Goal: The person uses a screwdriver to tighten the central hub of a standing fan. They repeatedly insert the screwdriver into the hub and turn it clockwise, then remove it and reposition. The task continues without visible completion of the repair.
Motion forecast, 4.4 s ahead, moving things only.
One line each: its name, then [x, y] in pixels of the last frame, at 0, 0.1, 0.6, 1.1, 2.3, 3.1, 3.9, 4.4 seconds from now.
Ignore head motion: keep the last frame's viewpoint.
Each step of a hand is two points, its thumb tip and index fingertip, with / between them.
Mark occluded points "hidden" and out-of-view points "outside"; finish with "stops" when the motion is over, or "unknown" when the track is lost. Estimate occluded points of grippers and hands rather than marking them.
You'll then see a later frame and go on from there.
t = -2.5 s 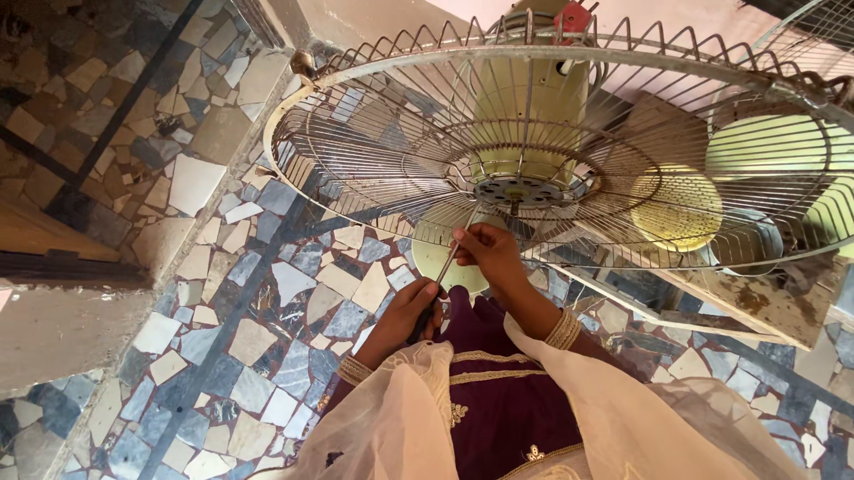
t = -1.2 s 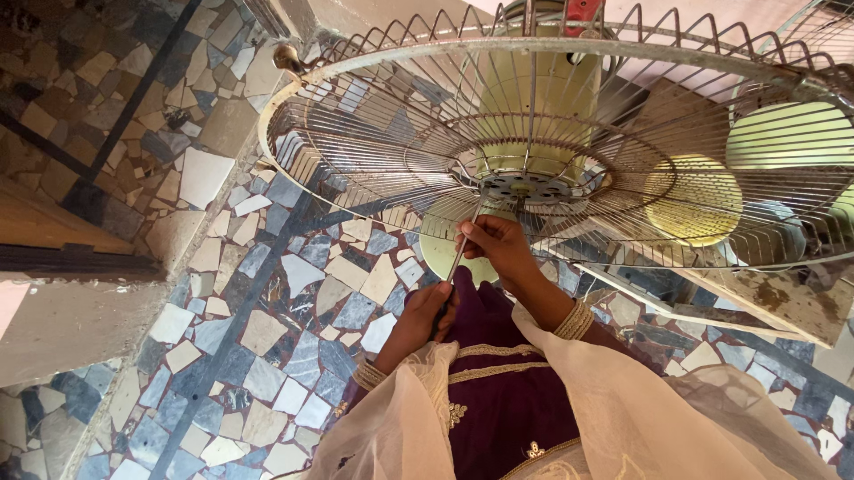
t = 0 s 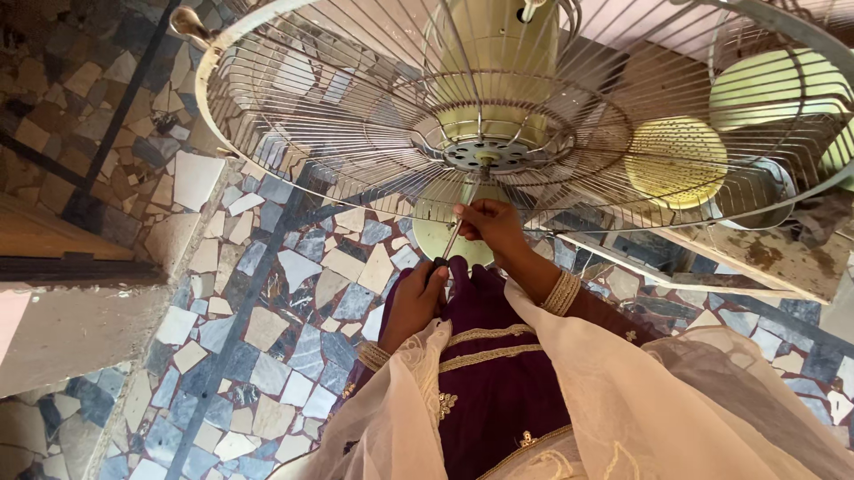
left hand: [443, 268]/[445, 280] [447, 269]/[446, 280] [439, 261]/[463, 281] [451, 260]/[436, 270] [432, 266]/[464, 281] [428, 269]/[452, 288] [434, 267]/[462, 287] [437, 269]/[461, 289]
right hand: [458, 207]/[465, 220] [458, 206]/[464, 218] [447, 205]/[452, 214] [448, 201]/[447, 210] [445, 199]/[447, 209] [443, 205]/[441, 215] [464, 174]/[450, 182] [472, 172]/[469, 178]

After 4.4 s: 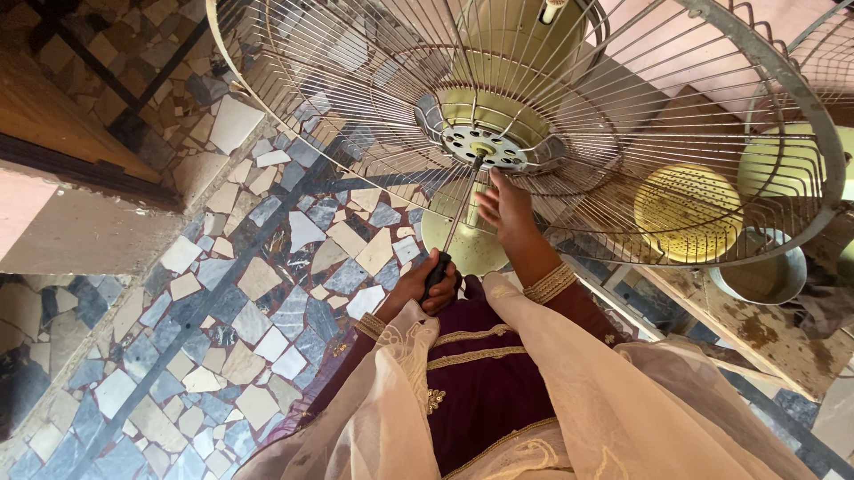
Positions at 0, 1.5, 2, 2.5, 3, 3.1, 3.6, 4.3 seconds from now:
black-handled screwdriver: [451, 236] [452, 235] [451, 239] [465, 237] [473, 237] [472, 238] [474, 241] [475, 233]
left hand: [432, 249]/[449, 275] [440, 247]/[449, 277] [443, 248]/[447, 275] [451, 248]/[466, 266] [454, 250]/[468, 268] [455, 250]/[469, 268] [462, 250]/[473, 274] [460, 252]/[472, 267]

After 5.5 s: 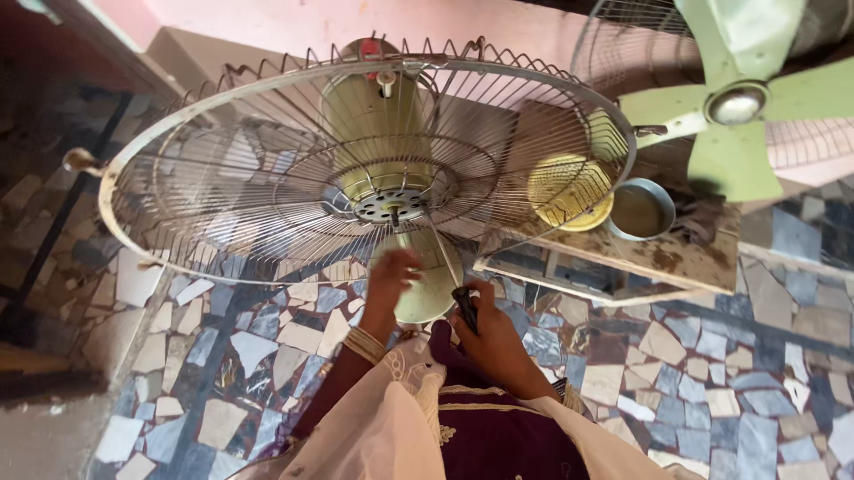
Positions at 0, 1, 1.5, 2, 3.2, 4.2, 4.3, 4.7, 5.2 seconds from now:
black-handled screwdriver: [455, 283] [441, 291] [439, 289] [446, 281] [443, 281] [439, 281] [438, 282] stops
left hand: [409, 253]/[413, 257] [410, 228]/[402, 246] stops
right hand: [454, 317]/[467, 284] [439, 318]/[450, 319] [434, 318]/[453, 309] [445, 308]/[459, 306] [433, 306]/[446, 312] [434, 309]/[448, 304] [433, 310]/[447, 305] [431, 309]/[436, 311] [433, 313]/[447, 308]

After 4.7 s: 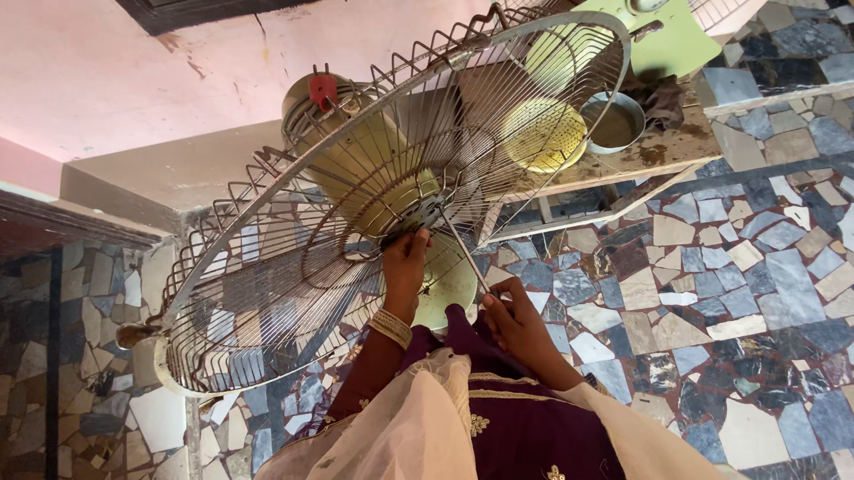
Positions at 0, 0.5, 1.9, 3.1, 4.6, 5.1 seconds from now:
black-handled screwdriver: [479, 272] [484, 278] [450, 296] [449, 307] [444, 309] [472, 293]
left hand: [425, 233]/[430, 249] [427, 233]/[432, 252] [435, 280]/[449, 285] [441, 283]/[448, 289] [384, 261]/[374, 256] [386, 263]/[370, 251]
right hand: [486, 300]/[490, 299] [492, 303]/[501, 292] [464, 332]/[472, 301] [464, 344]/[476, 321] [464, 343]/[469, 322] [485, 332]/[490, 304]

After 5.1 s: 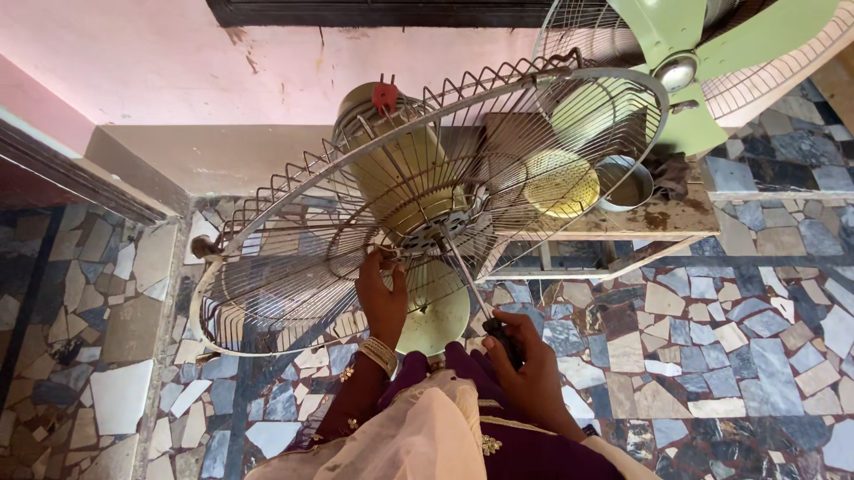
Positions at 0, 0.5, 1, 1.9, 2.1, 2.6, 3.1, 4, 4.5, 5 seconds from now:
right hand: [488, 339]/[495, 314] [489, 332]/[494, 310] [484, 334]/[488, 319] [482, 338]/[495, 323] [491, 326]/[494, 318] [497, 323]/[498, 317] [494, 324]/[498, 319] [492, 322]/[498, 317] stops

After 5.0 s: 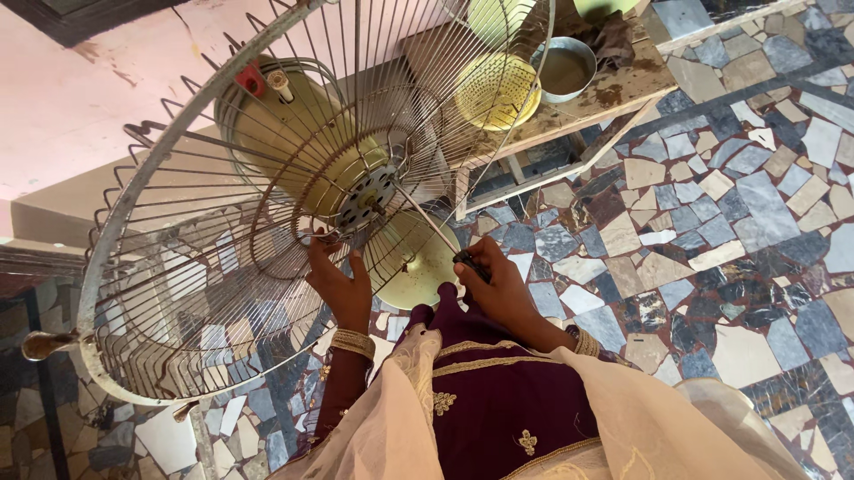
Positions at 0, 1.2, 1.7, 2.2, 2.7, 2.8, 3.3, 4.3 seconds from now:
left hand: [354, 252]/[316, 232] [350, 254]/[314, 237] [351, 254]/[313, 236] [349, 255]/[307, 239] [349, 255]/[308, 239] [348, 254]/[308, 238] [350, 255]/[312, 237] [385, 197]/[371, 160]

